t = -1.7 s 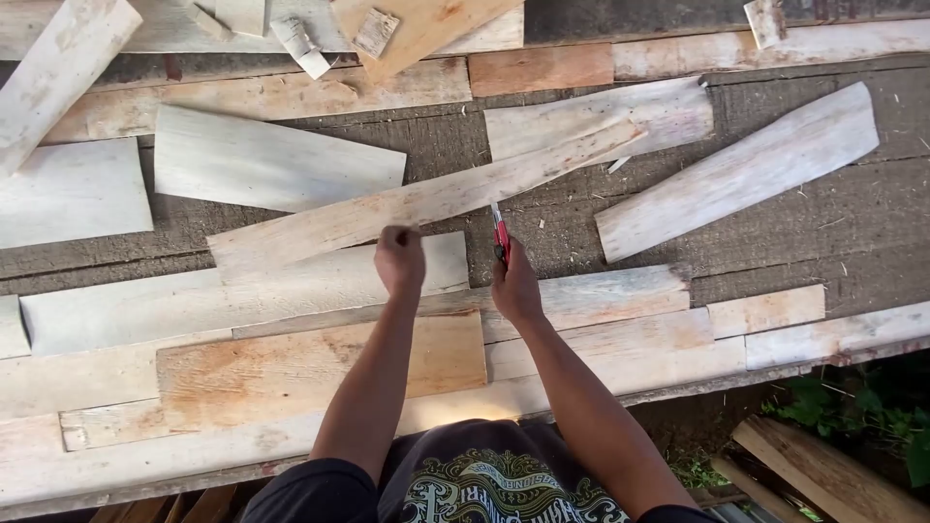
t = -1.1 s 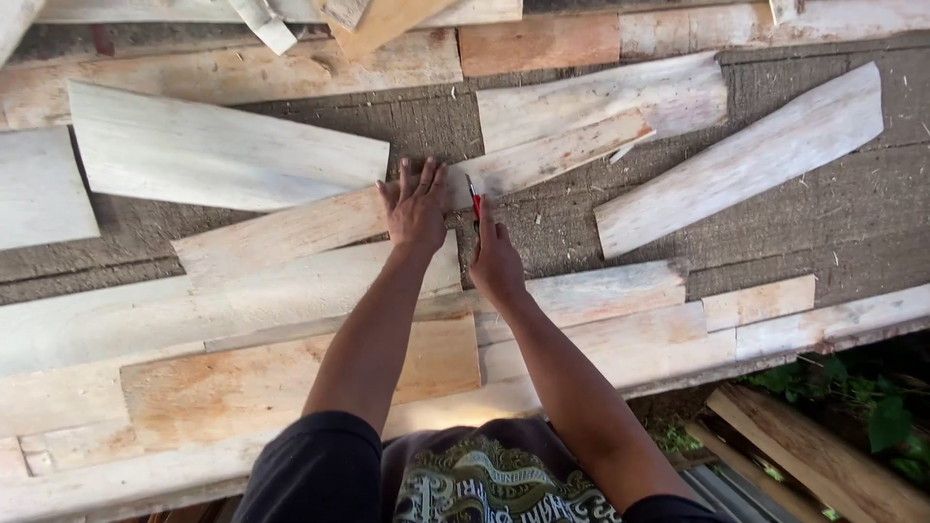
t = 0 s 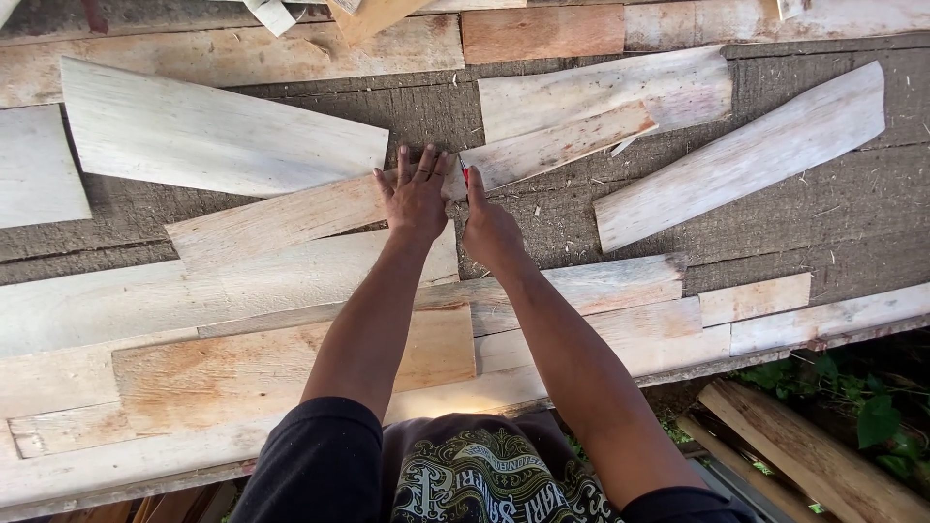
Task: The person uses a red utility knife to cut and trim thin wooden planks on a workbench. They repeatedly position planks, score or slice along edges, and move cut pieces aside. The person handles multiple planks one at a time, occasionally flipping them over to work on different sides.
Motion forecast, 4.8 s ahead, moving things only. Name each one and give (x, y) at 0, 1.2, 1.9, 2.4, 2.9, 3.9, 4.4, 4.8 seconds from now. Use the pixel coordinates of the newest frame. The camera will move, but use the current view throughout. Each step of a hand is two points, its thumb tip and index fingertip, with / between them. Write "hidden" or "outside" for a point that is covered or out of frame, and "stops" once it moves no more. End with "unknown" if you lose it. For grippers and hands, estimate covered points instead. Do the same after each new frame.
red utility knife: (466, 177) (468, 180) (466, 176) (469, 177) (476, 212) (468, 177) stops
right hand: (474, 226)/(473, 169) (471, 221)/(472, 169) (470, 218)/(471, 168) (470, 217)/(472, 169) (485, 249)/(488, 206) (472, 216)/(474, 170) stops

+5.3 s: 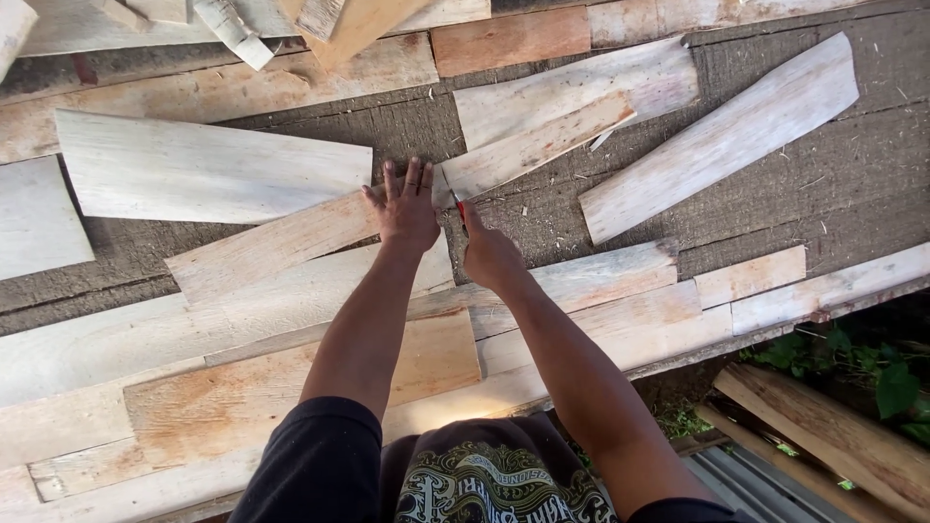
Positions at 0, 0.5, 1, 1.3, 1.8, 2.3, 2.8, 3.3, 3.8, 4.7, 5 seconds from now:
red utility knife: (461, 211) (463, 222) (458, 221) (456, 223) (463, 236) (467, 246) (496, 269) (504, 216) (478, 229) (466, 234) (442, 247)
long tan veneer strip: (398, 199) (396, 200) (392, 201) (391, 202) (325, 235) (314, 236) (318, 233) (321, 233) (331, 289) (324, 279) (289, 293)
left hand: (438, 210)/(427, 167) (435, 213)/(428, 168) (433, 210)/(427, 168) (435, 208)/(426, 166) (436, 221)/(432, 178) (438, 221)/(433, 176) (439, 223)/(429, 174) (377, 248)/(366, 198) (363, 275)/(359, 257) (296, 353)/(270, 316) (252, 341)/(240, 307)
right hand: (471, 244)/(468, 201) (468, 262)/(466, 214) (464, 268)/(465, 215) (463, 271)/(463, 220) (475, 283)/(471, 231) (471, 296)/(473, 240) (478, 292)/(493, 265) (475, 222)/(491, 216) (452, 237)/(465, 235) (441, 246)/(458, 233) (419, 263)/(432, 251)

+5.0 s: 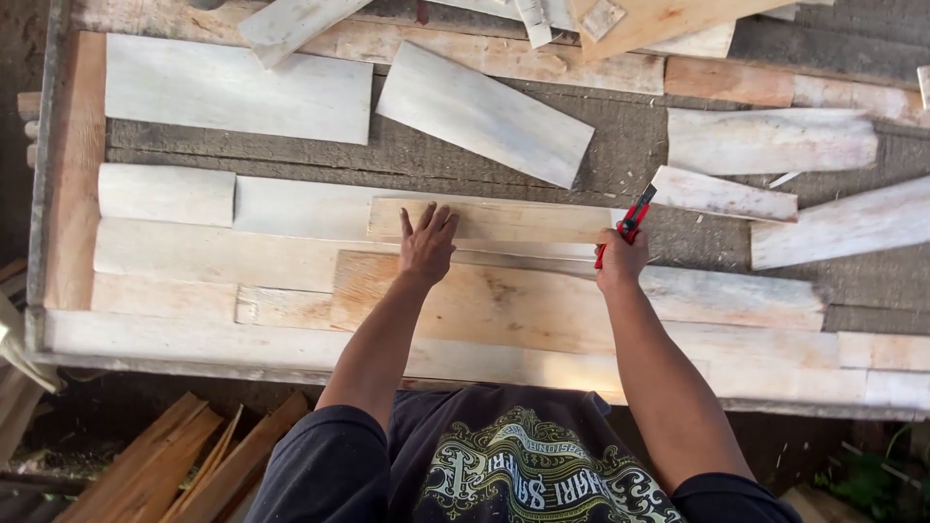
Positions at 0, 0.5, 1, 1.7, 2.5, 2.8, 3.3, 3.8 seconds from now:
red utility knife: (629, 224) (516, 220) (460, 193) (356, 157) (364, 158) stops
long tan veneer strip: (491, 222) (368, 222) (314, 208) (214, 154) (224, 155) stops
left hand: (449, 250)/(456, 217) (346, 204)/(338, 202) (296, 228)/(291, 178) (206, 183)/(202, 133) (217, 177)/(215, 137) stops
right hand: (603, 232)/(617, 226) (497, 219)/(509, 220) (445, 208)/(454, 208) (336, 161)/(349, 162) (345, 162)/(357, 164) stops

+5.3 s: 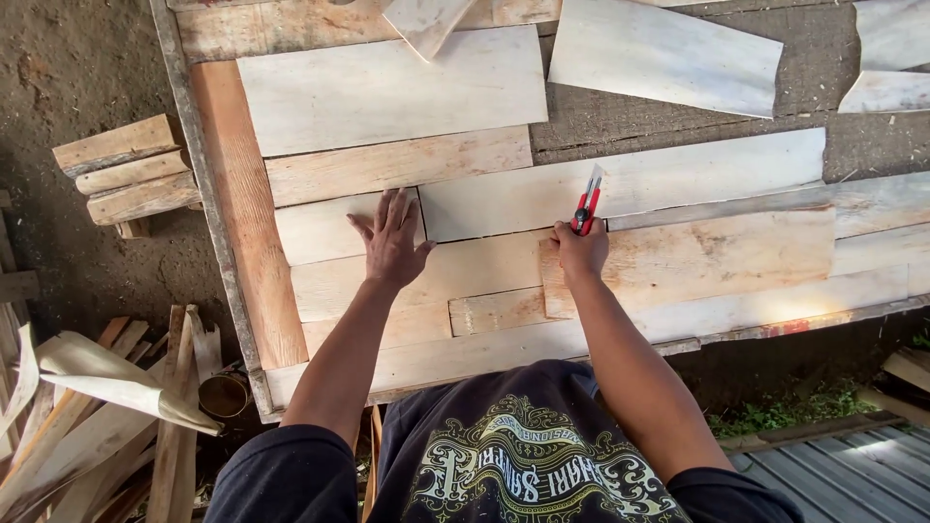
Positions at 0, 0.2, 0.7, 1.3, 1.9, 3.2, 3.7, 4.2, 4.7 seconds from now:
red utility knife: (587, 205) (589, 203) (589, 201) (590, 202) (587, 203) (441, 182) (441, 182) (444, 184) (594, 207)
left hand: (432, 246)/(417, 205) (432, 249)/(427, 210) (419, 245)/(429, 215) (415, 236)/(424, 215) (413, 229)/(420, 206) (316, 256)/(291, 228) (317, 259)/(292, 228) (321, 258)/(289, 229) (449, 249)/(432, 207)
right hand: (559, 221)/(571, 224) (559, 219)/(572, 222) (561, 217)/(575, 218) (563, 217)/(577, 217) (564, 212)/(575, 222) (426, 209)/(433, 202) (427, 209)/(434, 201) (429, 209)/(437, 202) (568, 214)/(576, 213)

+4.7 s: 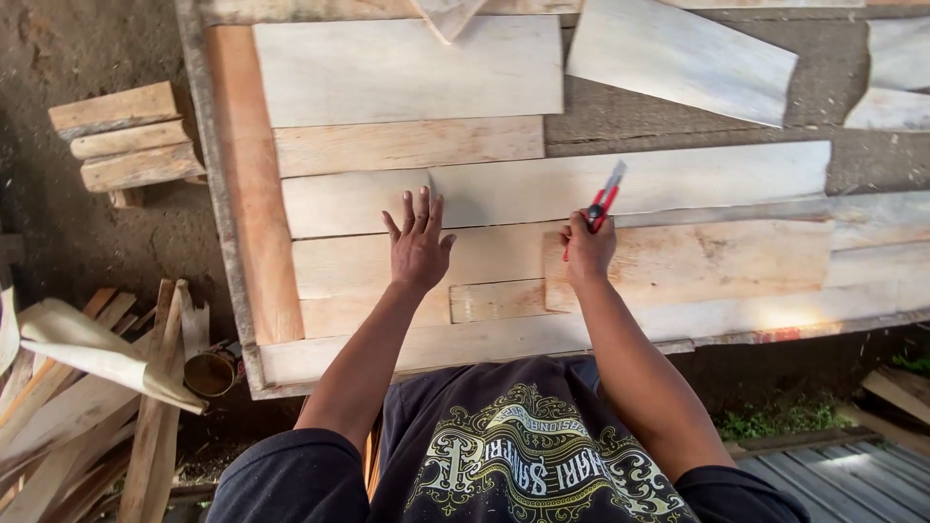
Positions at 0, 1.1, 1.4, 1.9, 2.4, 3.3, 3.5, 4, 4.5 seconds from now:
red utility knife: (600, 206) (677, 203) (630, 165) (569, 144) (593, 98) (481, 70) (482, 68) (496, 14) (503, 6)
narrow curved pale veneer plank: (448, 15) (448, 15) (448, 15) (448, 15) (448, 15) (448, 15) (448, 15) (448, 15) outside
left hand: (453, 239)/(440, 196) (471, 236)/(461, 200) (471, 215)/(447, 180) (462, 208)/(436, 174) (434, 147)/(401, 106) (410, 69)/(373, 16) (411, 69)/(373, 17) (449, 64)/outside (460, 42)/(463, 30)
right hand: (574, 212)/(582, 211) (647, 209)/(653, 209) (600, 173)/(607, 175) (545, 159)/(550, 158) (568, 117)/(577, 114) (483, 80)/(492, 70) (485, 81)/(492, 69) (487, 31)/(496, 20) (488, 20)/(494, 10)

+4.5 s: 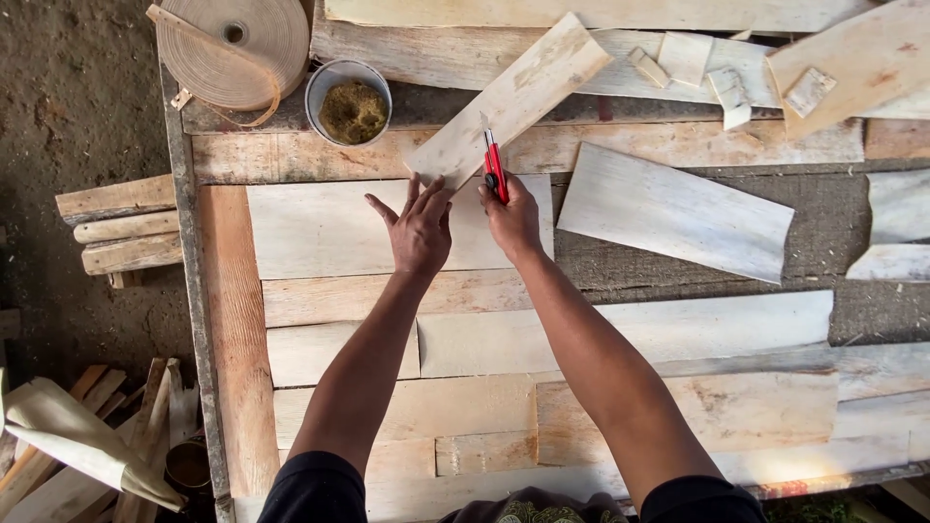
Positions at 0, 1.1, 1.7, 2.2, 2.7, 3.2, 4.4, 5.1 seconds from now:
red utility knife: (494, 170) (795, 277) (774, 311) (739, 376) (740, 440) (838, 379) (885, 75) (921, 106)
wide white tapered veneer sheet: (673, 212) (673, 212) (677, 188) (641, 294) (627, 403) (764, 330) outside outside
narrow curved pale veneer plank: (507, 102) (704, 163) (754, 166) (714, 265) (708, 380) (831, 305) outside outside
broad orange-tan veneer sheet: (853, 62) (853, 62) (853, 62) (853, 62) (853, 62) (853, 62) (853, 62) outside
left hand: (450, 203)/(453, 192) (617, 253)/(620, 246) (663, 271)/(664, 264) (671, 359)/(668, 354) (687, 442)/(676, 439) (768, 353)/(715, 343) (774, 58)/(718, 52) (816, 130)/(778, 114)
right hand: (478, 184)/(485, 170) (775, 265)/(782, 264) (752, 294)/(766, 293) (722, 368)/(717, 369) (715, 438)/(715, 431) (809, 379)/(812, 376) (866, 67)/(869, 54) (882, 94)/(897, 99)

